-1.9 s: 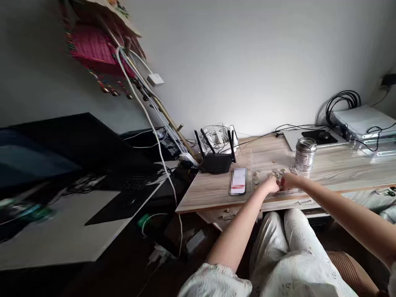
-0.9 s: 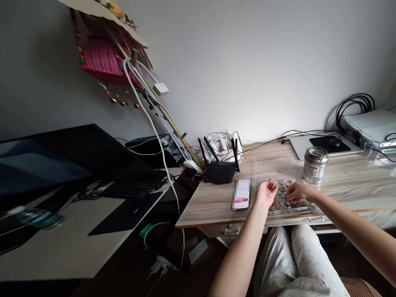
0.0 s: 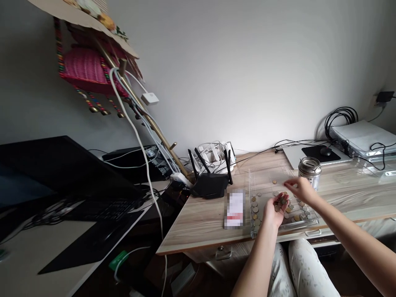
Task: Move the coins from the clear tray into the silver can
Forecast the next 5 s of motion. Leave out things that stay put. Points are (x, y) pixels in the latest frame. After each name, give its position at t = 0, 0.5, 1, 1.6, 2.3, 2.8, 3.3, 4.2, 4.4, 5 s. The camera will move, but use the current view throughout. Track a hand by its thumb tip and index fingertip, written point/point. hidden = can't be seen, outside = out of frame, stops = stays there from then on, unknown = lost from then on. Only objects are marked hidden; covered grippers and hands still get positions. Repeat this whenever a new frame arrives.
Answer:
handful of coins: (280, 202) (282, 202) (282, 202) (280, 208) (274, 207) (276, 209) (273, 207) stops
left hand: (279, 198)/(281, 195) (280, 192)/(286, 195) (279, 190)/(284, 198) (283, 196)/(288, 200) (276, 198)/(280, 199) (280, 198)/(281, 199) (272, 194)/(279, 198) (262, 193)/(273, 193) stops
right hand: (286, 183)/(284, 186) (313, 162)/(311, 163) (281, 197)/(282, 197) (313, 162)/(313, 163) (293, 169)/(292, 170) (304, 160)/(304, 160) (281, 191)/(277, 192) (274, 202)/(269, 205) (284, 187)/(281, 187) (305, 161)/(305, 160)

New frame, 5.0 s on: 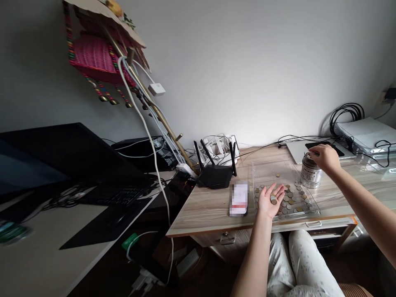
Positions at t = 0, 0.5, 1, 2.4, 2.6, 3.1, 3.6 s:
right hand: (308, 155)/(308, 154) (275, 201)/(274, 200) (314, 155)/(316, 155) (285, 184)/(281, 184) (313, 155)/(312, 155) (287, 180)/(284, 177) (310, 157)/(307, 156)

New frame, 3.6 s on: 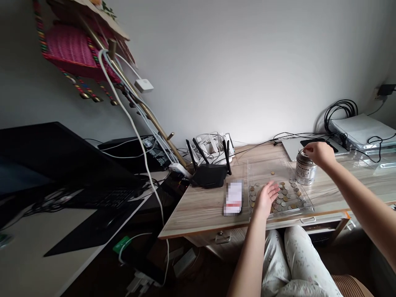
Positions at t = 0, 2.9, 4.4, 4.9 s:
left hand: (267, 183)/(273, 181) (276, 215)/(278, 213) (273, 187)/(274, 185) (274, 190)/(275, 185)
right hand: (304, 154)/(302, 154) (282, 213)/(281, 208) (273, 188)/(272, 190) (308, 151)/(307, 151)

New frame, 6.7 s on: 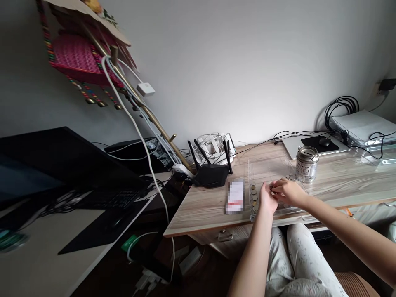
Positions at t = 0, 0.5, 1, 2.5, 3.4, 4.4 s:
left hand: (267, 182)/(275, 182) (273, 184)/(277, 182) (275, 181)/(280, 184) (280, 191)/(281, 183) (278, 185)/(281, 184) (281, 189)/(283, 183)
right hand: (275, 196)/(274, 197) (310, 149)/(306, 149) (278, 185)/(278, 188) (303, 151)/(301, 150) (289, 171)/(286, 172) (292, 164)/(288, 165)

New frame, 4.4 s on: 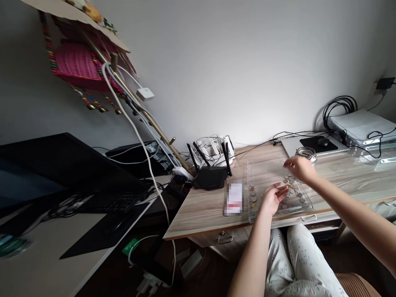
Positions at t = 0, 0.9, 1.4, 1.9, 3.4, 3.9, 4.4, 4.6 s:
left hand: (280, 189)/(281, 184) (279, 186)/(279, 180) (273, 183)/(278, 181) (266, 181)/(275, 180) unknown
right hand: (289, 165)/(286, 166) (281, 186)/(279, 189) (305, 150)/(304, 149) (280, 186)/(279, 187) unknown

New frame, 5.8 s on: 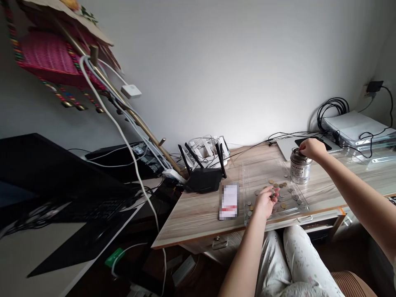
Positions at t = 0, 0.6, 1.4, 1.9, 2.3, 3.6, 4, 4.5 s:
left hand: (273, 191)/(273, 185) (276, 186)/(278, 188) (275, 187)/(277, 187) (273, 189)/(274, 186) (276, 192)/(277, 186) (268, 186)/(274, 185) (270, 188)/(275, 185) (266, 185)/(272, 184)
right hand: (303, 151)/(301, 151) (277, 187)/(275, 189) (298, 152)/(297, 151) (287, 166)/(284, 167) (304, 151)/(301, 151) (277, 188)/(273, 187) (292, 155)/(291, 155) (293, 154)/(294, 153)

